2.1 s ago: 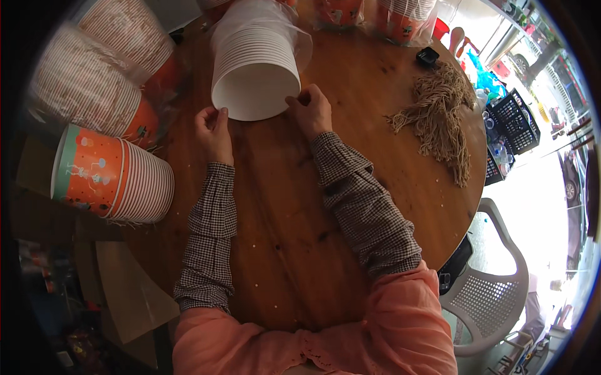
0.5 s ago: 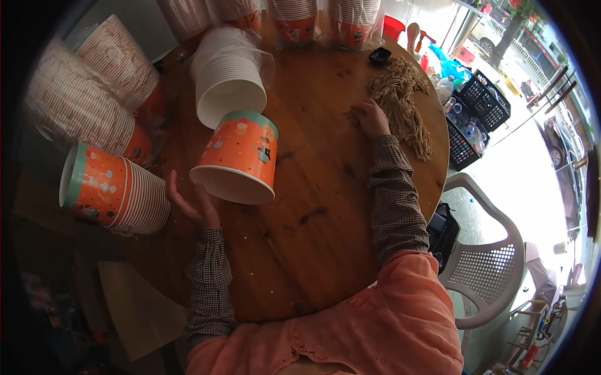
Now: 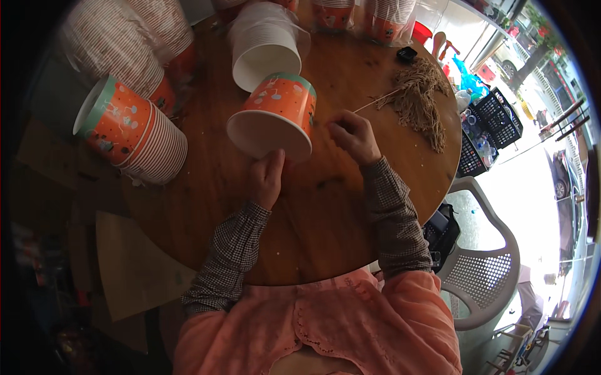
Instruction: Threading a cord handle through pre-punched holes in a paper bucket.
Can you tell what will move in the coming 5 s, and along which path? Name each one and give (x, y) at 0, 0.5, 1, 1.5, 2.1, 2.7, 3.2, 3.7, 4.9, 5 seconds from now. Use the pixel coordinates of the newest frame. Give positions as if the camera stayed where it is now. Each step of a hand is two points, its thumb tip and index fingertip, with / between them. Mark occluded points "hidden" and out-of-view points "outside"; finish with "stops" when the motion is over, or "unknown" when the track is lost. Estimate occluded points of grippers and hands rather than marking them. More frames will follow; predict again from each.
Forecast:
orange printed paper bucket: (275, 115) (272, 123) (266, 121) (262, 121) (260, 120) (271, 116) (291, 120) (279, 125) (259, 123) (257, 123)
length of tan cord: (367, 104) (344, 141) (338, 146) (337, 147) (338, 150) (341, 147) (337, 151) (338, 150) (332, 156) (330, 155)
left hand: (282, 153)/(285, 153) (265, 157)/(292, 172) (276, 159)/(286, 170) (284, 163)/(283, 164) (278, 165)/(278, 163) (279, 163)/(272, 151) (282, 163)/(272, 144) (290, 168)/(284, 153) (280, 164)/(279, 161) (284, 166)/(282, 162)
right hand: (331, 127)/(329, 127) (304, 157)/(304, 153) (299, 167)/(298, 162) (296, 166)/(298, 159) (293, 167)/(293, 168) (299, 153)/(300, 152) (295, 159)/(299, 153) (292, 161)/(295, 155) (288, 166)/(287, 145) (288, 166)/(286, 145)

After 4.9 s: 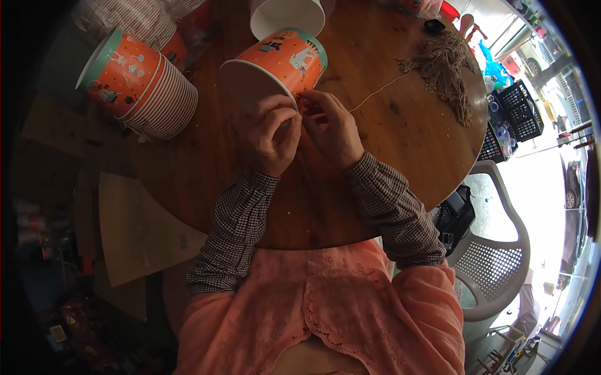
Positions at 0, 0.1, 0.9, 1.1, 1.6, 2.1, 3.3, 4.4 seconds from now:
length of tan cord: (355, 109) (353, 107) (359, 99) (359, 98) (368, 96) (375, 92) (374, 93) (368, 95)
left hand: (297, 112)/(295, 109) (301, 114)/(299, 110) (314, 89)/(316, 82) (307, 88)/(308, 83) (315, 100)/(315, 95) (308, 90)/(314, 89) (306, 92)/(309, 83) (321, 103)/(322, 93)
right hand: (305, 117)/(305, 94) (305, 117)/(304, 94) (318, 104)/(313, 93) (328, 109)/(323, 103) (325, 104)/(323, 98) (329, 97)/(331, 90) (328, 97)/(330, 92) (324, 103)/(323, 97)

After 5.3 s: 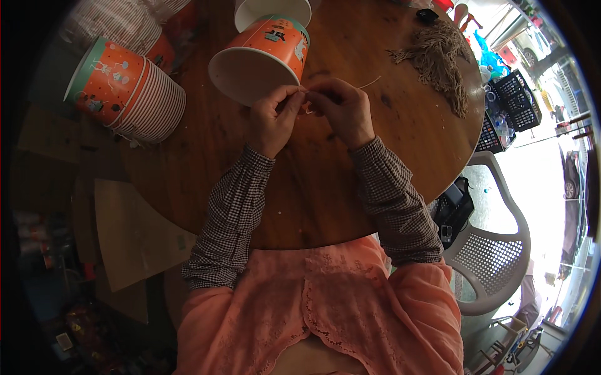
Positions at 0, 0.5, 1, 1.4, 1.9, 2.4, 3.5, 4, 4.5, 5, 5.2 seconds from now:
orange printed paper bucket: (261, 60) (261, 59) (263, 60) (261, 60) (266, 63) (266, 61) (262, 61) (252, 63) (242, 63) stops
length of tan cord: (360, 88) (357, 90) (358, 89) (357, 90) (357, 90) (359, 89) (323, 101) (319, 104) (296, 103) (290, 108) (281, 117)
left hand: (303, 92)/(307, 91) (297, 89)/(297, 89) (305, 96)/(304, 91) (301, 94)/(304, 92) (293, 89)/(304, 89) (299, 92)/(307, 91) (291, 89)/(291, 85) (298, 95)/(309, 93) (288, 91)/(297, 90) (282, 95)/(291, 93) (276, 93)/(286, 93)
right hand: (313, 95)/(312, 91) (312, 99)/(313, 95) (314, 96)/(315, 89) (316, 95)/(313, 90) (307, 96)/(311, 83) (313, 92)/(315, 87) (334, 79)/(334, 80) (318, 91)/(317, 89) (298, 109)/(301, 112) (294, 123)/(295, 120) (287, 136)/(286, 131)

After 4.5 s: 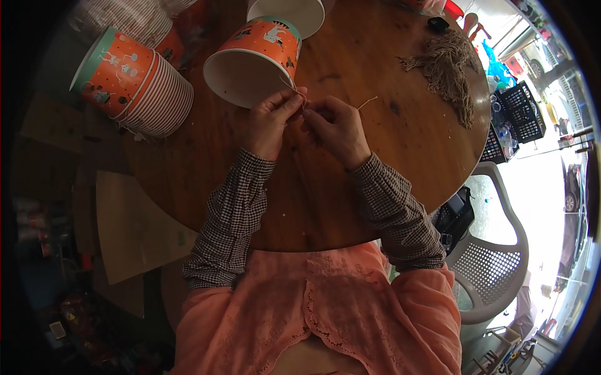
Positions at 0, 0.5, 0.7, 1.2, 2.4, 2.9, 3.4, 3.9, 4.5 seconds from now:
orange printed paper bucket: (254, 62) (252, 61) (253, 62) (262, 63) (286, 60) (295, 60) (307, 62) stops
length of tan cord: (305, 106) (299, 111) (290, 119) (281, 143) (308, 100) (325, 99) (328, 100) (326, 99) (310, 117)
left hand: (298, 93)/(307, 93) (292, 97)/(301, 96) (286, 94)/(296, 96) (288, 92)/(293, 93) (255, 94)/(247, 96) (299, 103)/(311, 113) (319, 114)/(321, 112) (311, 112)/(310, 113) (278, 90)/(295, 116)
right hand: (308, 112)/(310, 115) (302, 125)/(304, 123) (295, 138)/(294, 133) (288, 182)/(285, 181) (342, 108)/(330, 106) (348, 90)/(340, 87) (343, 92)/(336, 89) (336, 97)/(338, 92) (318, 111)/(320, 112)

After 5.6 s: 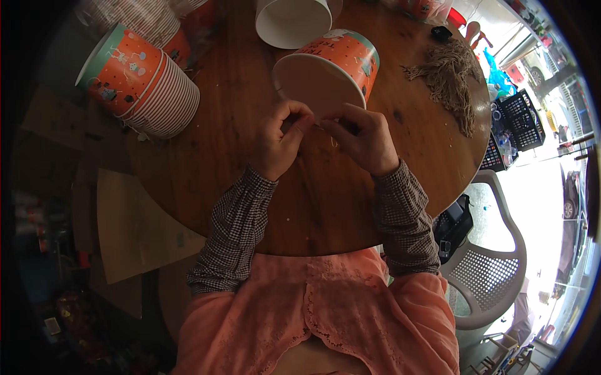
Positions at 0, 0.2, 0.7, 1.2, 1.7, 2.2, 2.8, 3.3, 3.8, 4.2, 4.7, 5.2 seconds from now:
orange printed paper bucket: (329, 75) (329, 77) (323, 71) (325, 65) (326, 65) (319, 76) (332, 78) (330, 73) (330, 74) (334, 79) (336, 74) (344, 88)
length of tan cord: (322, 128) (378, 116) (352, 92) (374, 75) (365, 52) (321, 80) (319, 110) (312, 117) (309, 129) (315, 123) (342, 113) (358, 79)
left hand: (310, 116)/(309, 115) (290, 103)/(293, 104) (344, 140)/(340, 116) (318, 113)/(297, 77) (290, 106)/(292, 102) (294, 102)/(288, 87) (295, 109)/(292, 97) (306, 113)/(304, 116) (310, 113)/(304, 114) (309, 118)/(307, 117) (315, 126)/(314, 119) (328, 32)/(326, 12)
right hand: (329, 125)/(330, 118) (423, 85)/(419, 85) (386, 85)/(378, 84) (452, 89)/(451, 83) (397, 80)/(393, 74) (342, 109)/(344, 103) (327, 116)/(330, 111) (324, 123)/(323, 116) (317, 125)/(320, 117) (322, 126)/(324, 126) (372, 96)/(368, 97) (373, 90)/(369, 91)

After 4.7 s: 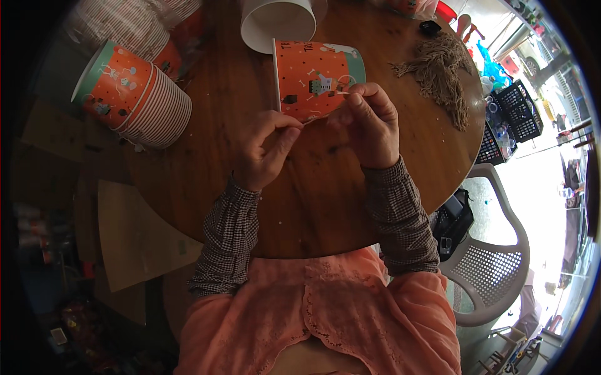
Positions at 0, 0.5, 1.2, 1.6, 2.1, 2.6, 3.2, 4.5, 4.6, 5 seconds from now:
orange printed paper bucket: (317, 77) (326, 90) (315, 80) (303, 79) (303, 77) (313, 79) (282, 98) (284, 108) (284, 106) (286, 100)
length of tan cord: (324, 115) (339, 80) (323, 80) (317, 83) (313, 81) (327, 72) (284, 96) (303, 100) (309, 74) (312, 122)
left hand: (299, 130)/(298, 123) (305, 36)/(301, 17) (295, 117)/(290, 101) (298, 120)/(292, 107) (295, 125)/(292, 119) (288, 127)/(293, 120) (282, 119)/(280, 115) (293, 136)/(294, 134) (290, 129)/(293, 130) (290, 122)/(295, 125)
right hand: (353, 97)/(349, 97) (354, 90)/(351, 91) (310, 121)/(316, 114) (309, 121)/(311, 113) (309, 122)/(309, 114) (313, 125)/(318, 114) (298, 132)/(299, 125) (304, 93)/(294, 78) (325, 90)/(316, 71) (322, 135)/(324, 118)

